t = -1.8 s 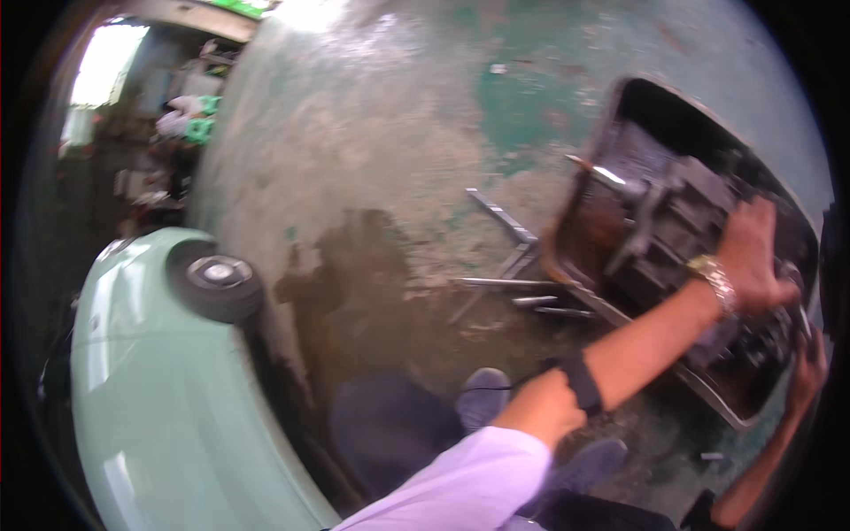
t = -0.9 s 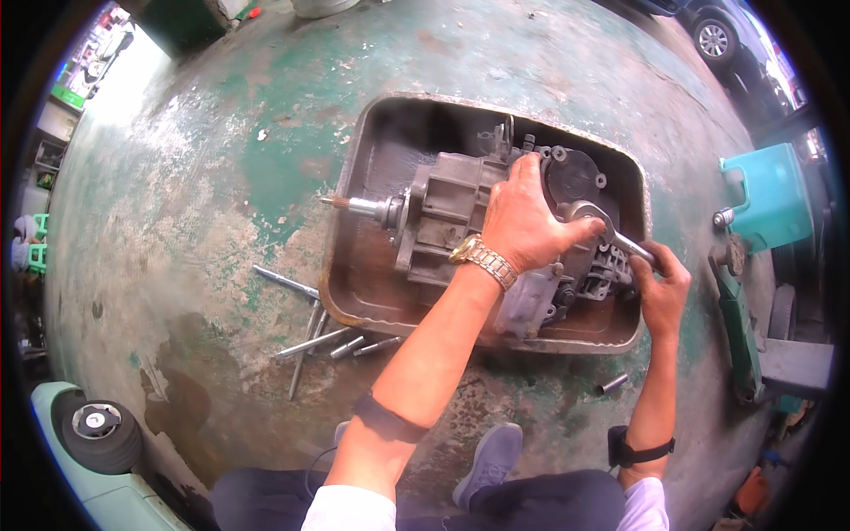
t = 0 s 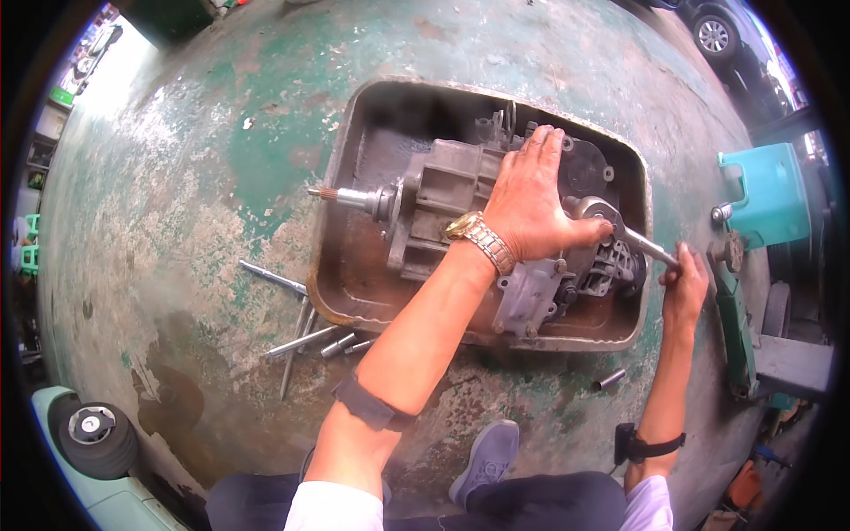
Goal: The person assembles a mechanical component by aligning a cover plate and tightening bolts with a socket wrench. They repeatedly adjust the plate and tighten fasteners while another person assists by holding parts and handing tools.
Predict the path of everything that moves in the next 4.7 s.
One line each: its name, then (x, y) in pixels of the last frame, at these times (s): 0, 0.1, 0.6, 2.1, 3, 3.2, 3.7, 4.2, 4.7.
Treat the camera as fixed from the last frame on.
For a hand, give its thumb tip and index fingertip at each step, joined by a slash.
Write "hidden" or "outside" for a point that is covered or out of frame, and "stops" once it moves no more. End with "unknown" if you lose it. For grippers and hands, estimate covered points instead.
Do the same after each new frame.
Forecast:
steel ratchet socket wrench: (639, 242) (642, 231) (628, 237) (553, 287) (533, 277) (543, 278) (577, 277) (593, 276) (595, 278)
left hand: (600, 232)/(549, 129) (601, 231)/(548, 129) (603, 220)/(546, 129) (590, 177)/(553, 131) (595, 181)/(555, 132) (596, 179)/(556, 131) (586, 169)/(555, 131) (581, 176)/(553, 131) (577, 177)/(554, 130)
right hand: (683, 246)/(677, 248) (693, 226)/(684, 232) (616, 251)/(619, 237) (571, 253)/(548, 256) (563, 232)/(534, 228) (569, 233)/(539, 237) (577, 245)/(559, 256) (582, 250)/(575, 255) (587, 249)/(584, 250)

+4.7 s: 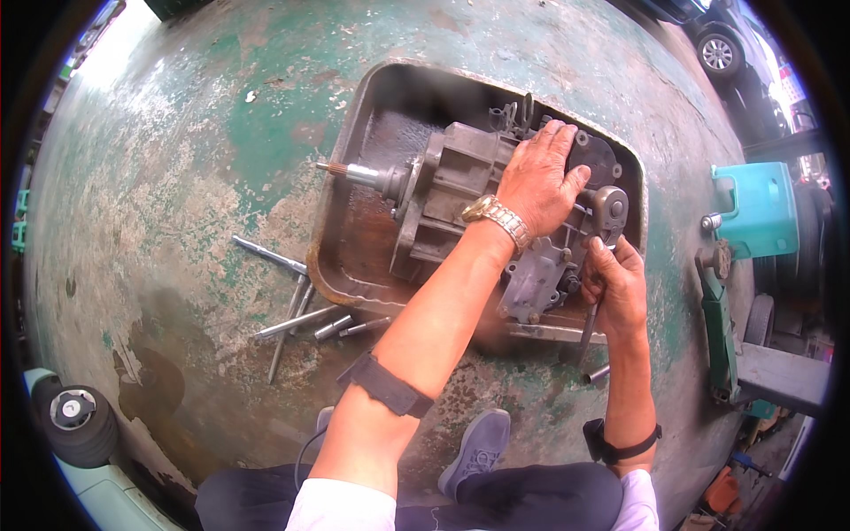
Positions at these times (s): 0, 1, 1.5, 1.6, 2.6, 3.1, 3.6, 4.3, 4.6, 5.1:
steel ratchet socket wrench: (599, 268) (620, 252) (639, 221) (639, 223) (585, 343) (564, 361) (570, 356) (587, 275) (564, 274) (558, 266)
left hand: (587, 172)/(566, 126) (595, 163)/(566, 124) (587, 165)/(566, 125) (587, 165)/(566, 124) (563, 279)/(563, 286) (545, 303)/(528, 320) (550, 315)/(539, 336) (492, 158)/(481, 161) (489, 170)/(481, 169) (489, 170)/(481, 171)
right hand: (593, 240)/(589, 241) (618, 218)/(599, 236) (622, 202)/(618, 222) (622, 203)/(617, 223) (566, 351)/(559, 334) (544, 362)/(555, 345) (559, 337)/(552, 354) (608, 234)/(587, 236) (593, 231)/(570, 232) (593, 223)/(567, 226)

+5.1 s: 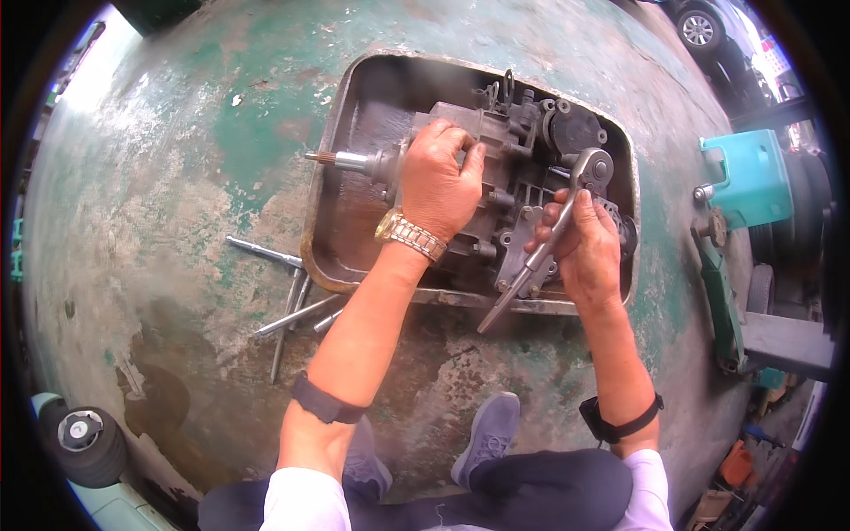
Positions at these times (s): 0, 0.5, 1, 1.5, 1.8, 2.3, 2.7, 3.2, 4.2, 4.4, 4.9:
steel ratchet socket wrench: (552, 235) (553, 230) (548, 236) (615, 217) (623, 211) (645, 155) (494, 72) (530, 216) (567, 247) (581, 238) (618, 154)
left hand: (475, 145)/(468, 146) (553, 102)/(515, 88) (554, 111)/(508, 93) (556, 116)/(506, 110) (559, 118)/(509, 105) (564, 124)/(517, 109) (543, 135)/(530, 109) (488, 353)/(512, 338) (611, 171)/(575, 137) (609, 165)/(573, 129) (600, 171)/(551, 100)
right hand: (584, 188)/(558, 195) (536, 236)/(511, 254) (520, 258)/(503, 270) (643, 247)/(640, 254) (663, 226)/(659, 236) (659, 93)/(662, 112) (478, 72)/(480, 51) (462, 274)/(469, 269) (544, 327)/(548, 297) (568, 312)/(568, 307) (664, 134)/(660, 132)

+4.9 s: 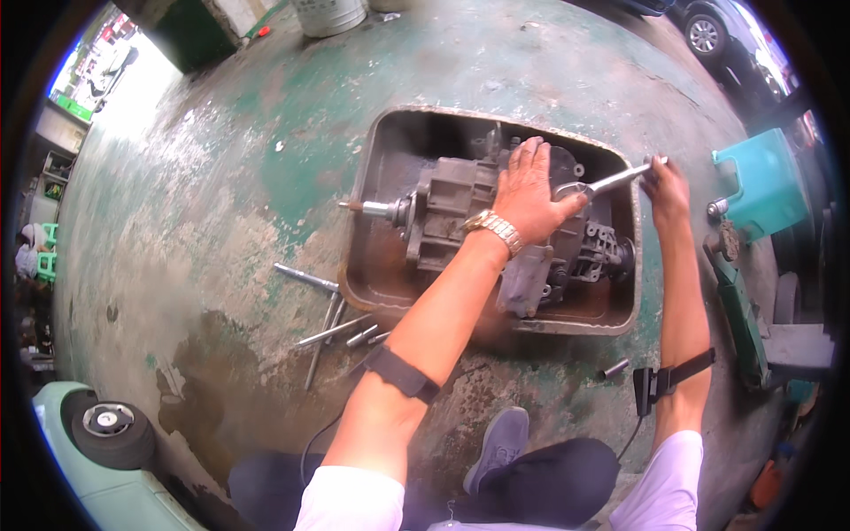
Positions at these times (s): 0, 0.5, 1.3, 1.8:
steel ratchet socket wrench: (612, 182) (482, 186) (553, 276) (560, 269)
left hand: (582, 202)/(539, 143) (542, 266)/(546, 232) (580, 212)/(565, 171) (576, 188)/(558, 182)
right hand: (653, 157)/(650, 155) (446, 185)/(452, 173) (542, 316)/(543, 307) (562, 311)/(561, 292)

